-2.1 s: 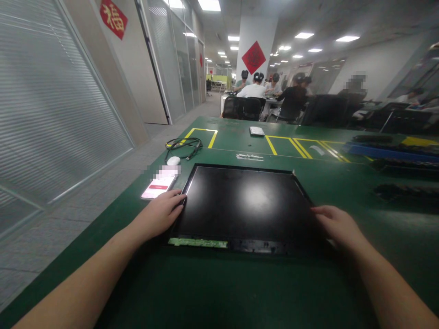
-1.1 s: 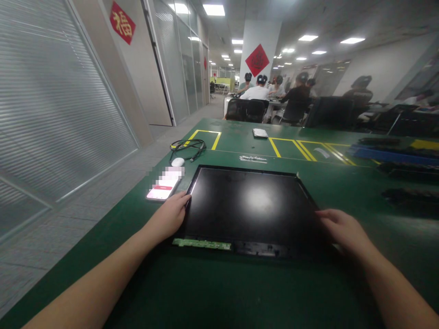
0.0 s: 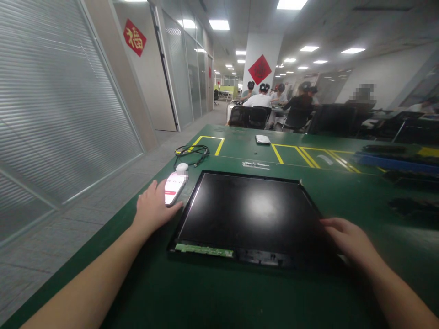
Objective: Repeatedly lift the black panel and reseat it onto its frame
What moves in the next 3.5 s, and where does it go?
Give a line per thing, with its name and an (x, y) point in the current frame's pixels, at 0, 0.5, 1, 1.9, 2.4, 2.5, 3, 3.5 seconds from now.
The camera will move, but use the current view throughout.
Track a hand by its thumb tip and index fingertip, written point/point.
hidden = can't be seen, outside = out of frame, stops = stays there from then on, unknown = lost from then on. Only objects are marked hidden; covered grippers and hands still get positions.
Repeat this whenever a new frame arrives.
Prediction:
black flat panel: (253, 210) (253, 210) (253, 210) (248, 203) stops
smartphone with lit screen: (174, 188) (164, 189) (161, 191) stops
left hand: (181, 199)/(164, 181) (168, 198)/(156, 181) (191, 208)/(190, 201) (193, 199)/(192, 189) (198, 210)/(199, 198) (194, 210)/(199, 199) (202, 205)/(200, 200) (201, 202)/(199, 198)

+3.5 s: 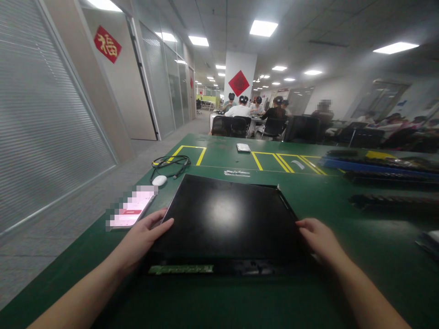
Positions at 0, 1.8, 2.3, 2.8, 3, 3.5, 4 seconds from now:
black flat panel: (230, 214) hidden hidden (316, 198) stops
left hand: (179, 219)/(177, 214) (181, 238)/(187, 223) stops

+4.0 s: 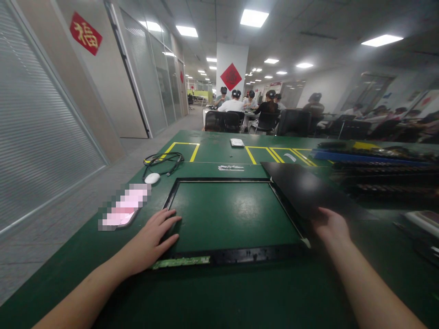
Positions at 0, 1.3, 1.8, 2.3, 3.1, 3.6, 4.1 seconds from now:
black flat panel: (307, 188) (252, 206) (231, 208) (207, 205) (214, 202) (220, 202) (224, 208)
right hand: (316, 209)/(322, 204) (321, 210)/(324, 205) (299, 213)/(294, 205) (284, 216)/(276, 210) (295, 208)/(291, 203) stops

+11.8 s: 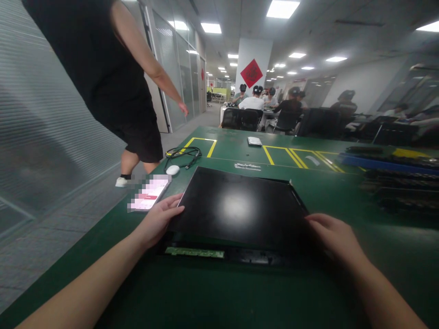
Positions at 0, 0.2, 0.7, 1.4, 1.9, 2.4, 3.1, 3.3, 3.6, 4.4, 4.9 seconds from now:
left hand: (189, 209)/(190, 195) (189, 208)/(190, 194) (186, 208)/(186, 197) (187, 213)/(187, 204) (183, 207)/(189, 207) (179, 208)/(187, 206) (179, 207)/(185, 206) (180, 208)/(186, 207) (181, 209)/(185, 206) (184, 241)/(197, 221) (184, 241)/(198, 224)

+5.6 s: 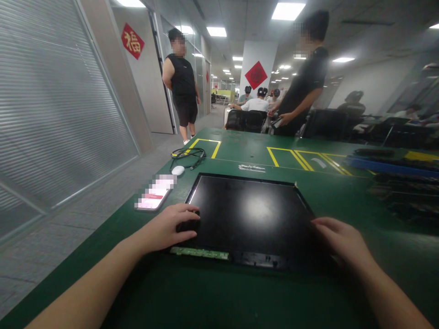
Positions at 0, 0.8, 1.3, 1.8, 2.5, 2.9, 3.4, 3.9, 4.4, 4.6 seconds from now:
left hand: (193, 233)/(201, 221) (189, 216)/(190, 209) (186, 214)/(190, 211) (190, 220)/(190, 211) (187, 243)/(200, 216) (187, 242)/(203, 219) (187, 241)/(205, 223) (193, 222)/(194, 199) (185, 212)/(192, 197) (184, 213)/(191, 196)
right hand: (316, 224)/(312, 225) (320, 228)/(312, 220) (320, 233)/(311, 222) (319, 233)/(310, 222) (319, 230)/(313, 223) (322, 230)/(313, 224) (321, 231)/(312, 223) (319, 229)/(313, 224) stops

